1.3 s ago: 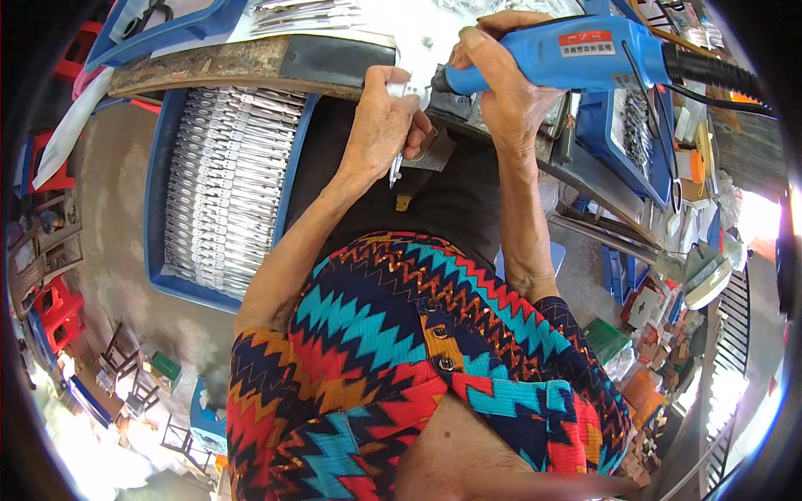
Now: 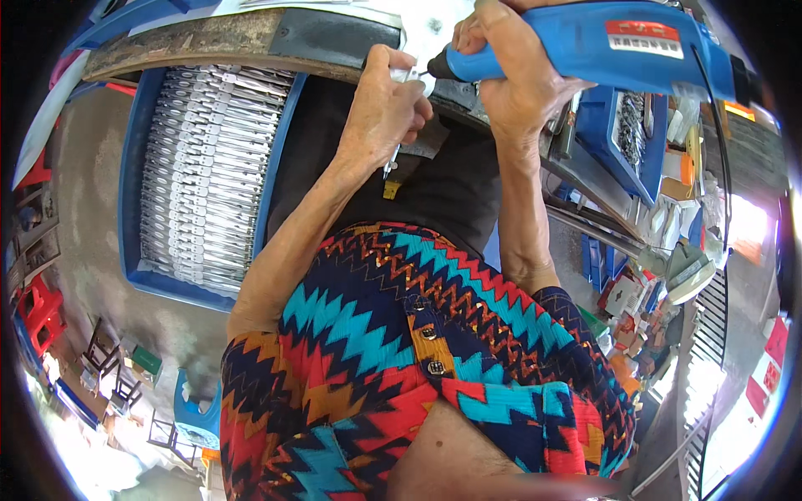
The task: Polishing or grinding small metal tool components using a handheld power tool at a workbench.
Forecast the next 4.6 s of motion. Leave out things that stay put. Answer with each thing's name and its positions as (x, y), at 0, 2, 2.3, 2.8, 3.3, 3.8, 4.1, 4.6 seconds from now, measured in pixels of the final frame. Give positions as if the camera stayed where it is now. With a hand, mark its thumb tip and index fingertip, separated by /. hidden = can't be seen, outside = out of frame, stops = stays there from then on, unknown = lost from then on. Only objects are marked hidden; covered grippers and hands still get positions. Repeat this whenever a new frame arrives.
blue electric screwdriver: (595, 48) (577, 15) outside (605, 40) (579, 72) (572, 92) (578, 106) (601, 128)
silver metal tool with white head: (400, 115) (400, 112) (399, 112) (400, 110) outside outside outside hidden
left hand: (419, 89)/(410, 70) (418, 89)/(410, 65) (420, 90)/(408, 65) (423, 88)/(407, 63) outside outside outside outside
right hand: (483, 2)/(505, 1) outside outside (473, 13)/(499, 2) (456, 45)/(492, 21) (454, 56)/(497, 35) (475, 69)/(499, 43) (476, 88)/(515, 51)

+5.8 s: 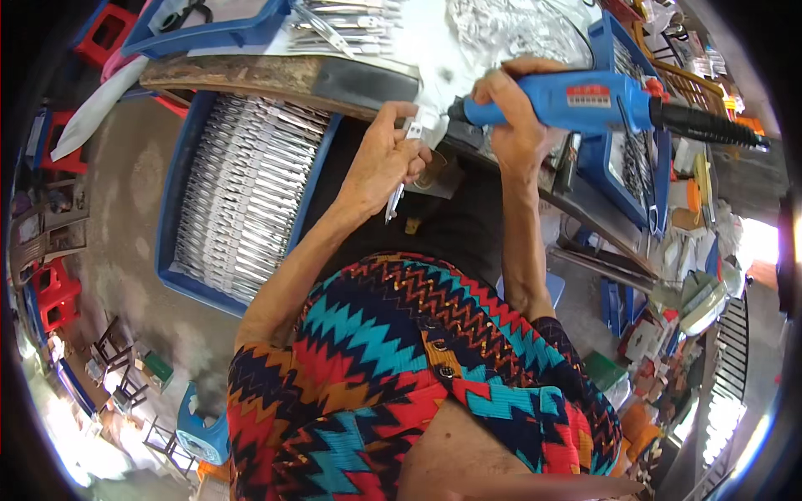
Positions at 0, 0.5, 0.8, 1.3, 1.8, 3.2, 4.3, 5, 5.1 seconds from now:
blue electric screwdriver: (576, 101) (583, 99) (575, 90) (562, 73) (532, 60) (543, 68) (562, 109) (565, 137) (567, 136)
silver metal tool with white head: (403, 165) (419, 158) (417, 157) (416, 157) (419, 161) (416, 165) (397, 18) outside outside
left hand: (424, 143)/(422, 119) (439, 134)/(427, 115) (436, 136)/(427, 116) (441, 131)/(429, 115) (438, 133)/(425, 118) (436, 135)/(427, 117) (411, 17)/(414, 8) outside outside
right hand: (494, 78)/(515, 62) (494, 75)/(511, 59) (485, 67)/(507, 58) (456, 62)/(478, 53) (438, 62)/(454, 54) (455, 65)/(471, 62) (469, 95)/(497, 77) (482, 112)/(503, 92) (483, 112)/(504, 93)

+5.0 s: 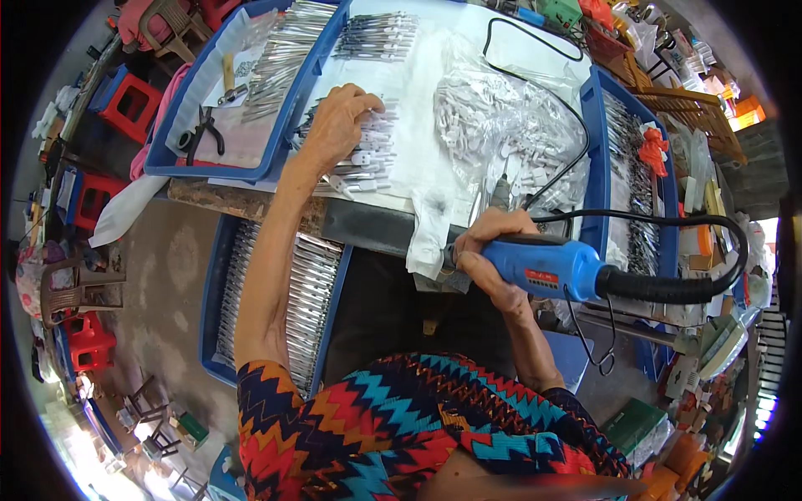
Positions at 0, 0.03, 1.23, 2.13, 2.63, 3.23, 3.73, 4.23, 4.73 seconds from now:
blue electric screwdriver: (541, 267) (543, 266) (541, 291) (555, 269) (548, 234) (543, 225) (539, 223) (534, 225) (508, 193)
silver metal tool with white head: hidden hidden (383, 46) (397, 175) (409, 287) (421, 280) stops
left hand: (363, 115)/(377, 108) (363, 113)/(378, 106) (391, 62)/(400, 57) (365, 15)/(361, 4) (423, 261)/(419, 240) (437, 255)/(428, 237) stops
right hand: (464, 254)/(480, 235) (465, 254)/(481, 236) (459, 273)/(483, 245) (473, 262)/(488, 229) (457, 231)/(477, 212) (468, 219)/(476, 205) (458, 215)/(481, 196) (455, 216)/(476, 196) (424, 201)/(437, 197)

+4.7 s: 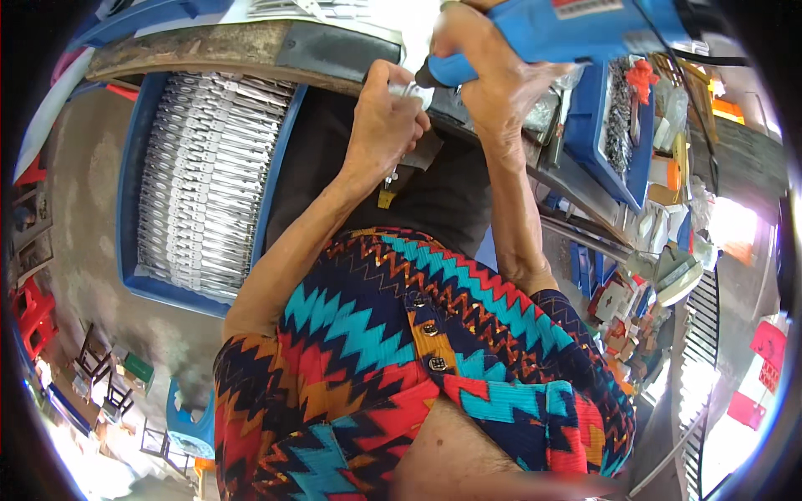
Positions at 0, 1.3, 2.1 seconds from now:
blue electric screwdriver: (564, 28) (599, 57) (591, 61)
right hand: (450, 11)/(468, 11) (502, 21)/(517, 18) (478, 19)/(493, 16)

